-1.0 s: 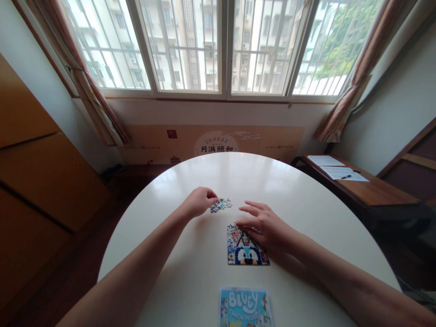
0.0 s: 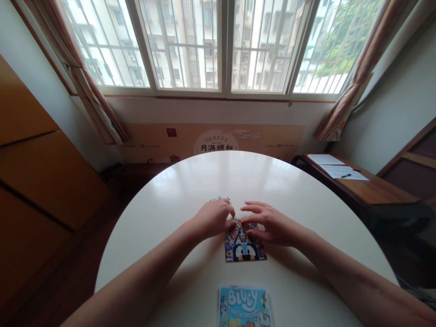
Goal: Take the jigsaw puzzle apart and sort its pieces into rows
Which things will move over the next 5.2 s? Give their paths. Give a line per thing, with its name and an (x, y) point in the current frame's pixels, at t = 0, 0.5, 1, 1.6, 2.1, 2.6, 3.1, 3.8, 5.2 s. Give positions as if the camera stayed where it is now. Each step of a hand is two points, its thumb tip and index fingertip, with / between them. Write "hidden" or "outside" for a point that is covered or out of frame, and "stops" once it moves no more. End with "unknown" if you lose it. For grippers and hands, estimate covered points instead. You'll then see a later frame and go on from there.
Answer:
small jigsaw piece: (234, 221) (235, 219) (216, 198) hidden hidden hidden hidden hidden hidden
small jigsaw piece: hidden hidden hidden hidden (240, 221) (240, 221) (233, 204) hidden hidden
left hand: (234, 224)/(235, 221) (233, 221)/(236, 220) (215, 199)/(217, 199) (217, 196)/(220, 197) (236, 225)/(238, 223) (237, 227)/(238, 223) (228, 205)/(232, 205) (216, 196)/(219, 196) (241, 225)/(243, 217)

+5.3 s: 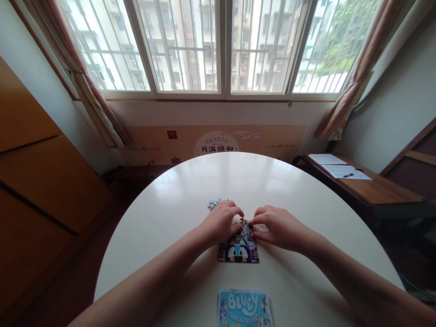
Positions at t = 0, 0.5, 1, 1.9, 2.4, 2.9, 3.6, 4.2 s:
small jigsaw piece: (243, 222) (244, 220) (220, 195) hidden hidden hidden hidden hidden
small jigsaw piece: hidden hidden hidden hidden (248, 222) (249, 223) (250, 223) (253, 208)
left hand: (241, 227)/(243, 219) (240, 222)/(245, 221) (217, 195)/(221, 194) (235, 221)/(238, 221) (240, 230)/(247, 232) (240, 229)/(247, 233) (239, 229)/(248, 234) (243, 235)/(242, 226)
right hand: (255, 235)/(249, 230) (256, 234)/(249, 231) (255, 235)/(251, 231) (253, 223)/(247, 214) (252, 225)/(243, 224) (255, 225)/(248, 226) (257, 225)/(249, 224) (256, 210)/(254, 209)

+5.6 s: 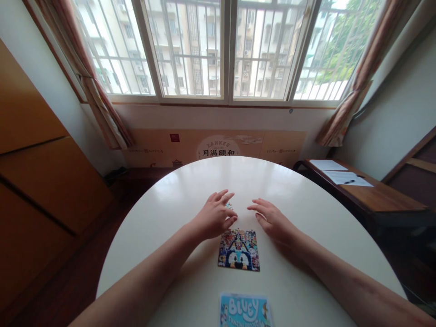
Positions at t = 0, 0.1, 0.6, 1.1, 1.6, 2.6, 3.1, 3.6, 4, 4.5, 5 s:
small jigsaw piece: hidden hidden hidden hidden (225, 229) (237, 219) (237, 219) (235, 215) (219, 202) hidden hidden
left hand: (236, 219)/(237, 220) (231, 217)/(232, 219) (220, 210)/(230, 217) (225, 225)/(231, 224) (227, 234)/(225, 234) (237, 221)/(235, 218) (238, 220)/(235, 217) (234, 216)/(234, 213) (215, 202)/(217, 202) (228, 207)/(228, 208) (242, 218)/(244, 216)
right hand: (258, 215)/(248, 210) (258, 216)/(248, 210) (263, 220)/(250, 224) (251, 248)/(238, 243) (250, 259)/(235, 245) (249, 224)/(250, 221) (249, 224)/(249, 225) (249, 224)/(249, 227) (251, 222)/(246, 223) (251, 221)/(249, 223) (249, 216)/(248, 220)

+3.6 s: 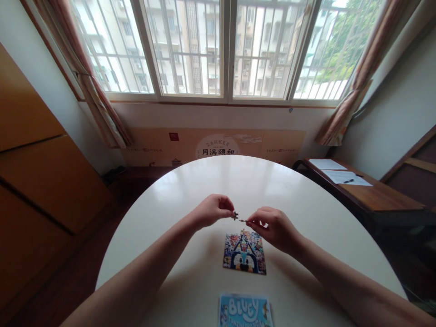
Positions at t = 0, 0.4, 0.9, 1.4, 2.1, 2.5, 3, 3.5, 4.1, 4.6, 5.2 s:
small jigsaw piece: (235, 215) (218, 202) hidden hidden hidden hidden hidden hidden hidden hidden hidden
small jigsaw piece: (243, 221) (242, 220) (243, 219) (246, 215) (221, 203) hidden hidden hidden hidden hidden hidden
small jigsaw piece: hidden hidden hidden hidden hidden hidden (245, 233) (244, 232) (216, 198) stops
left hand: (234, 216)/(233, 213) (215, 202)/(217, 202) (228, 206)/(228, 208) (242, 218)/(243, 216) (218, 205)/(222, 205) (228, 214)/(232, 216) (243, 237)/(245, 234) (241, 233)/(247, 232) (215, 198)/(216, 197) (214, 196)/(216, 197) (246, 237)/(243, 234)
right hand: (249, 224)/(249, 227) (251, 222)/(246, 223) (251, 221)/(249, 223) (249, 216)/(247, 220) (251, 220)/(252, 225) (252, 229)/(249, 233) (258, 241)/(253, 244) (260, 242)/(252, 245) (257, 245)/(252, 242) (254, 240)/(248, 239) (258, 239)/(252, 239)

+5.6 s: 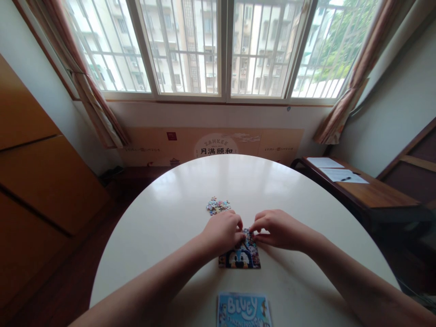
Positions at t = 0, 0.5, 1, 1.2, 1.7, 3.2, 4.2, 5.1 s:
Bluey jigsaw puzzle: (239, 252) (239, 251) (239, 250) (239, 250) (239, 250) (240, 253) (239, 251) (245, 243)
small jigsaw piece: (245, 232) (244, 229) (213, 192) (213, 197) hidden hidden hidden hidden
left hand: (244, 236)/(242, 233) (242, 232)/(245, 231) (211, 192)/(212, 192) (212, 200)/(213, 197) (229, 209)/(228, 211) (240, 240)/(251, 242) (222, 210)/(231, 210) (230, 229)/(230, 229)
right hand: (256, 239)/(250, 239) (256, 239)/(251, 240) (257, 239)/(250, 240) (257, 238)/(250, 239) (256, 227)/(250, 227) (258, 218)/(249, 218) (248, 247)/(238, 242) (248, 241)/(237, 233)

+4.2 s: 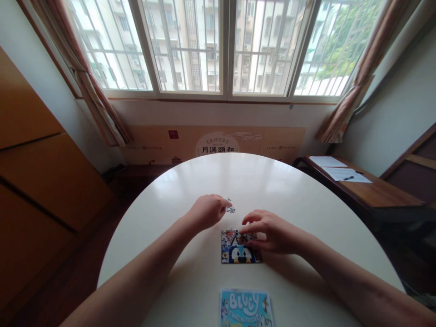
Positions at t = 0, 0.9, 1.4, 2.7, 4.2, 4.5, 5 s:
Bluey jigsaw puzzle: (240, 247) (247, 240) stops
small jigsaw piece: hidden (233, 224) (228, 208) hidden hidden hidden hidden
small jigsaw piece: hidden hidden hidden (241, 226) (240, 224) (241, 224) (227, 205)
left hand: (224, 207)/(232, 207) (231, 226)/(232, 226) (226, 209)/(227, 210) (237, 228)/(241, 227) (235, 222)/(241, 223) (234, 223)/(241, 223) (225, 208)/(228, 207)
right hand: (250, 244)/(240, 238) (250, 238)/(239, 230) (250, 239)/(238, 231) (252, 238)/(246, 235) stops

